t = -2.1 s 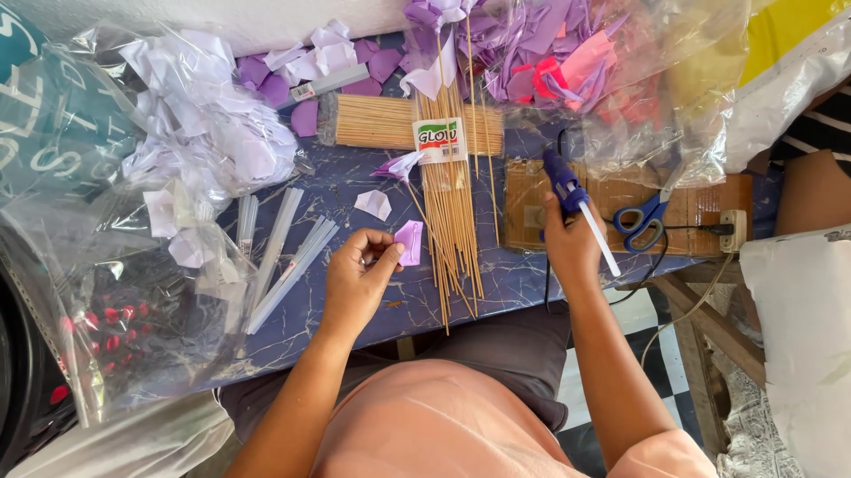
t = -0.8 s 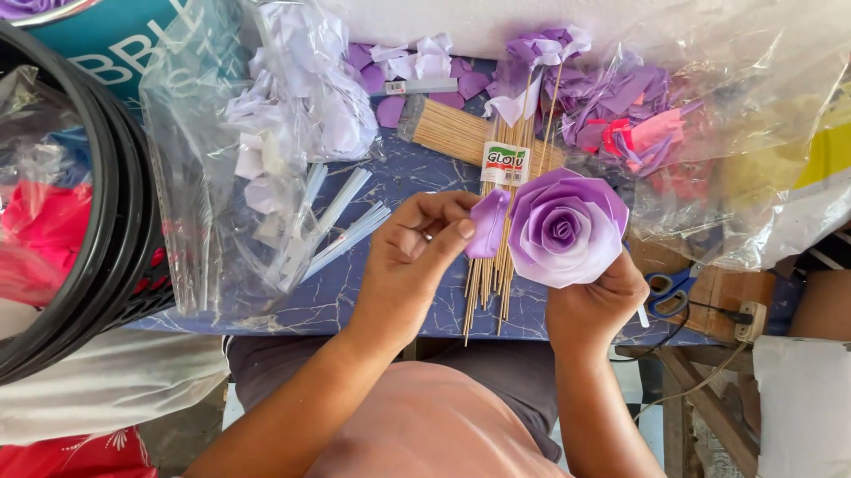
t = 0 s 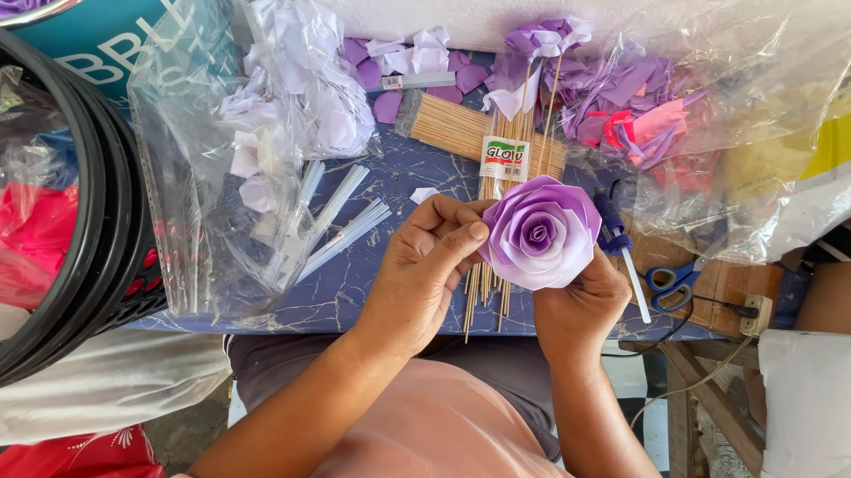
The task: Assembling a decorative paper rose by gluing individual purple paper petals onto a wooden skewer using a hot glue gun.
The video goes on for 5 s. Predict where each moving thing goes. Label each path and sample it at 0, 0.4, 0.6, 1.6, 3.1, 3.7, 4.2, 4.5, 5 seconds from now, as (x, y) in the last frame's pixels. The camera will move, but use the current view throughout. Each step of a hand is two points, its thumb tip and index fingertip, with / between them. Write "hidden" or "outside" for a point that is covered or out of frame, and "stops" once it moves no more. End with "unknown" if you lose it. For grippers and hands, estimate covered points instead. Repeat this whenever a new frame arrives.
blue hot glue gun: (612, 228) (612, 228) (612, 228) (612, 228) (506, 264) (504, 268) (595, 240) (600, 235) (605, 233)
purple and white paper rose on a skewer: (540, 234) (534, 238) (535, 239) (494, 183) (459, 176) stops
pale lilac paper petal: (423, 195) (423, 195) (423, 195) (433, 204) (434, 228) (440, 228) (433, 226) (420, 226) (401, 236)
left hand: (485, 226)/(477, 224) (494, 237)/(476, 223) (501, 244)/(474, 224) (423, 199)/(428, 189) (429, 237)/(430, 207) (434, 238)/(440, 211) (424, 232)/(426, 219) (408, 229)/(405, 223) (387, 237)/(388, 236)
right hand: (532, 231)/(543, 222) (525, 227)/(541, 216) (520, 227)/(537, 216) (483, 215)/(486, 209) (489, 272)/(502, 285) (487, 274)/(505, 295) (580, 244)/(580, 265) (580, 267)/(620, 269) (463, 207)/(468, 203)

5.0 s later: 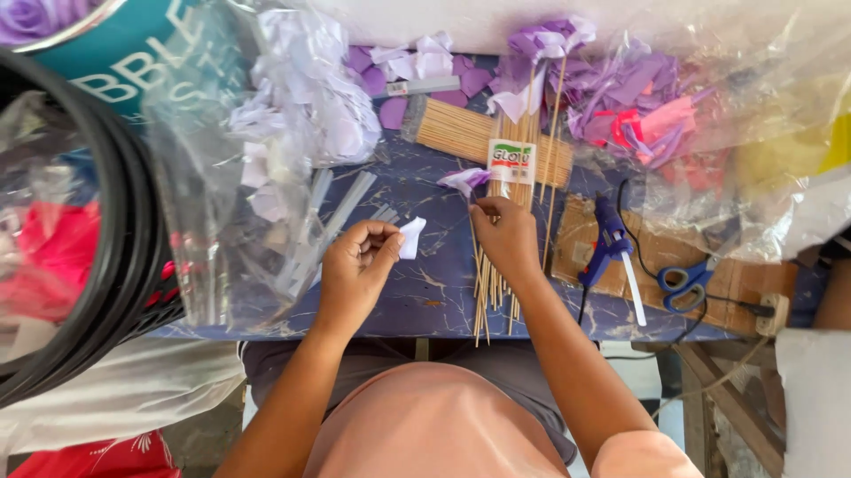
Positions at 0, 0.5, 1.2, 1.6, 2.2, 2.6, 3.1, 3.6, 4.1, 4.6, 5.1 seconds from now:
purple and white paper rose on a skewer: (465, 179) (582, 184) (550, 248) (548, 237) (547, 238) (549, 246) (538, 250) (544, 198) (501, 171) (479, 221) (477, 215)
pale lilac paper petal: (411, 238) (435, 230) (497, 236) (496, 233) (497, 236) hidden hidden hidden hidden hidden hidden
left hand: (397, 239)/(399, 238) (421, 231)/(420, 234) (489, 227)/(483, 227) (490, 226)/(487, 226) (490, 229)/(486, 227) (484, 236)/(481, 217) (512, 246)/(500, 209) (502, 231)/(488, 153) (499, 177)/(493, 172) (487, 219)/(469, 231) (474, 196)/(476, 221)
right hand: (472, 207)/(476, 204) (564, 206)/(570, 203) (541, 246)/(545, 253) (542, 249)/(542, 261) (543, 253)/(545, 262) (538, 241)/(543, 254) (517, 238)/(526, 247) (528, 242)/(527, 234) (507, 216)/(503, 210) (487, 207)/(483, 213) (498, 205)/(489, 210)

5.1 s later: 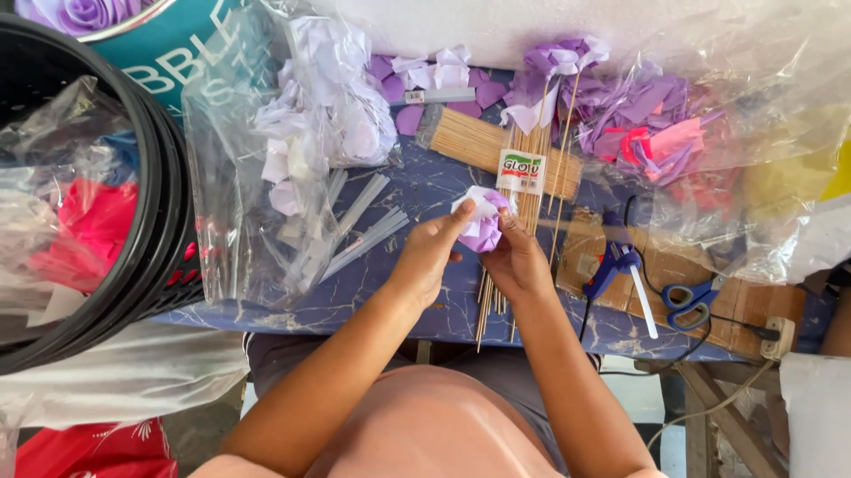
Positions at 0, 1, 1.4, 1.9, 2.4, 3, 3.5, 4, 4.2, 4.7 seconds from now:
purple and white paper rose on a skewer: (480, 219) (479, 229) (488, 208) (514, 281) (408, 185) hidden hidden outside stops
left hand: (478, 200)/(480, 226) (493, 244)/(484, 234) (468, 236)/(478, 264) (481, 276)/(514, 253) (441, 223)/(454, 219) (408, 266)/(419, 262) (404, 261)/(413, 262) (414, 257)/(414, 256) stops
right hand: (502, 213)/(493, 217) (503, 218)/(497, 226) (494, 218)/(501, 214) (468, 258)/(514, 203) (461, 271)/(463, 241) (563, 180)/(559, 183) (546, 185)/(548, 180) (474, 101)/(478, 95) (449, 89)/(478, 81) (456, 82)/(465, 82)

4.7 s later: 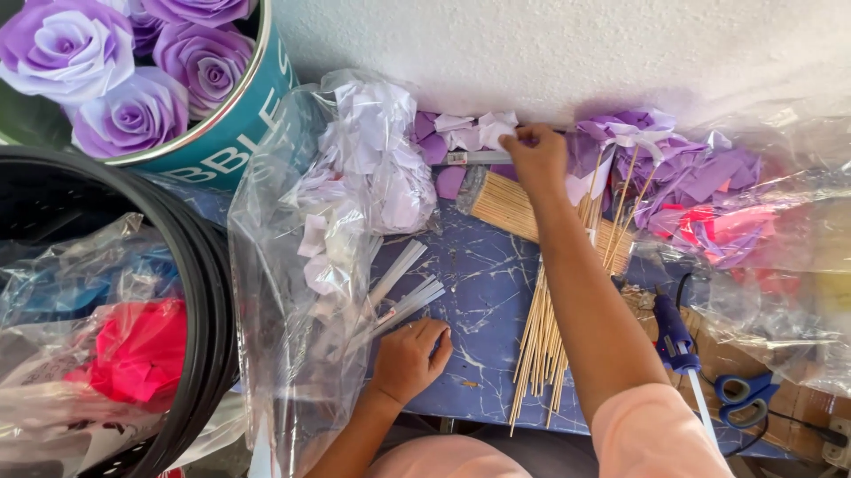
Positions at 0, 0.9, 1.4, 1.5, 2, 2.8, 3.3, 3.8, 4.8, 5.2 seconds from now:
pale lilac paper petal: (497, 130) (480, 293) stops
pale lilac paper petal: hidden (504, 308) (493, 323) (493, 323) (493, 323) (493, 323) (493, 323) (493, 323) (493, 323) hidden
pale lilac paper petal: hidden (457, 137) (457, 137) (457, 137) (457, 137) (457, 137) (465, 134) (509, 300) (499, 324) (495, 334)
right hand: (501, 139)/(510, 138) (508, 307)/(515, 292) (506, 285)/(511, 277) (522, 253)/(523, 249) (547, 150)/(553, 120) (494, 171)/(491, 162) (484, 137)/(481, 133) (511, 289)/(508, 278) (499, 286)/(470, 260) (491, 217)/(481, 208)

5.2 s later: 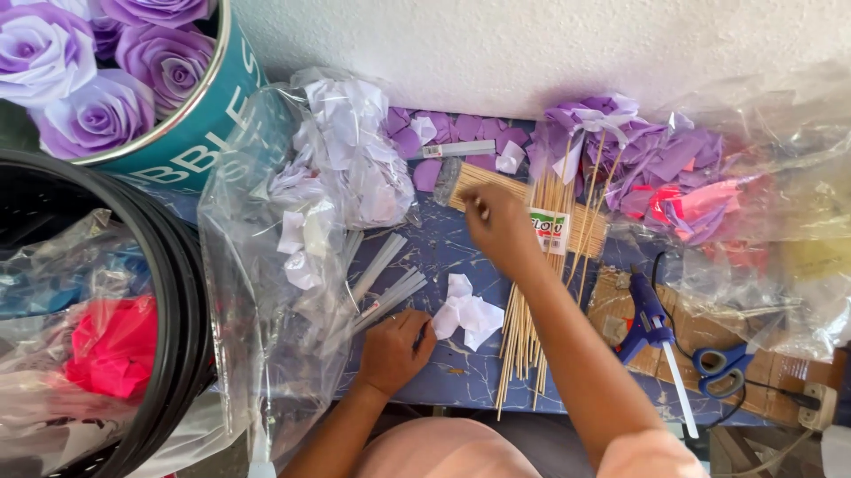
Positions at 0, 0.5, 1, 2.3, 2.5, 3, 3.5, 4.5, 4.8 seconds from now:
bunch of purple paper petals: (476, 130) (476, 130) (476, 130) (444, 127) (441, 128) (435, 129) (496, 157) (437, 321) (431, 321)
left hand: (432, 322)/(428, 325) (427, 323)/(425, 329) (428, 325)/(427, 328) (427, 325)/(424, 331) (427, 325)/(423, 331) (427, 324)/(423, 331) (429, 325)/(425, 326) (450, 308)/(449, 301) (439, 305)/(443, 304)
right hand: (469, 207)/(458, 199) (425, 130)/(431, 133) (534, 143)/(540, 149) (432, 131)/(479, 123) (429, 137)/(461, 123) (439, 141)/(443, 126) (486, 178)/(496, 176) (460, 309)/(463, 297) (479, 308)/(474, 308)

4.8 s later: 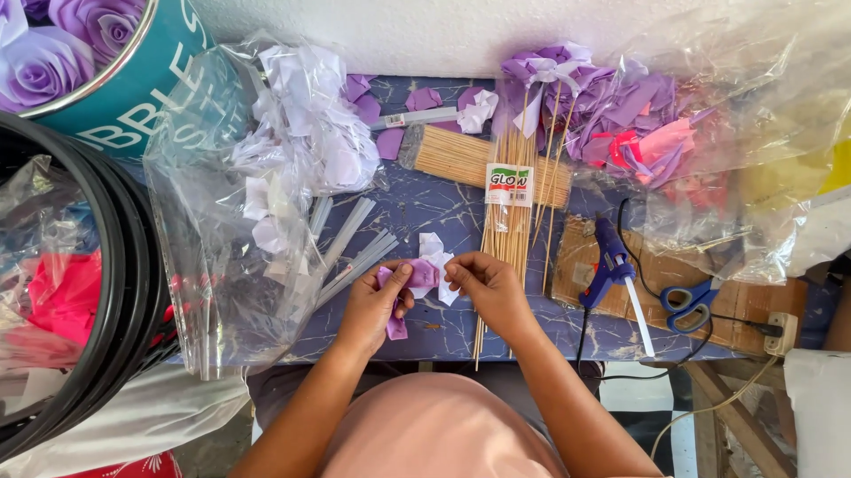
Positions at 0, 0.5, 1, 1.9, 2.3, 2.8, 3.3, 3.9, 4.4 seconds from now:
bunch of purple paper petals: (407, 284) (400, 273) (394, 298) (404, 279) (385, 276) (399, 279) (441, 258) stops
purple paper petal: hidden (439, 268) (447, 253) (456, 248) stops
purple paper petal: hidden hidden hidden (369, 242) (369, 242) (369, 242) (366, 238) (423, 244) (422, 246)
left hand: (411, 266)/(416, 265) (395, 260)/(402, 259) (399, 256)/(410, 257) (400, 266)/(399, 248) (391, 273)/(385, 256) (398, 267)/(408, 264) (402, 258)/(408, 241) (426, 278)/(432, 259) (421, 278)/(416, 260)
right hand: (449, 265)/(445, 266) (452, 260)/(457, 252) (453, 255)/(463, 234) (423, 293)/(427, 274) (467, 260)/(475, 249) (457, 267)/(462, 262) (481, 263)/(479, 261) (474, 227)/(470, 229) (432, 100)/(443, 85)

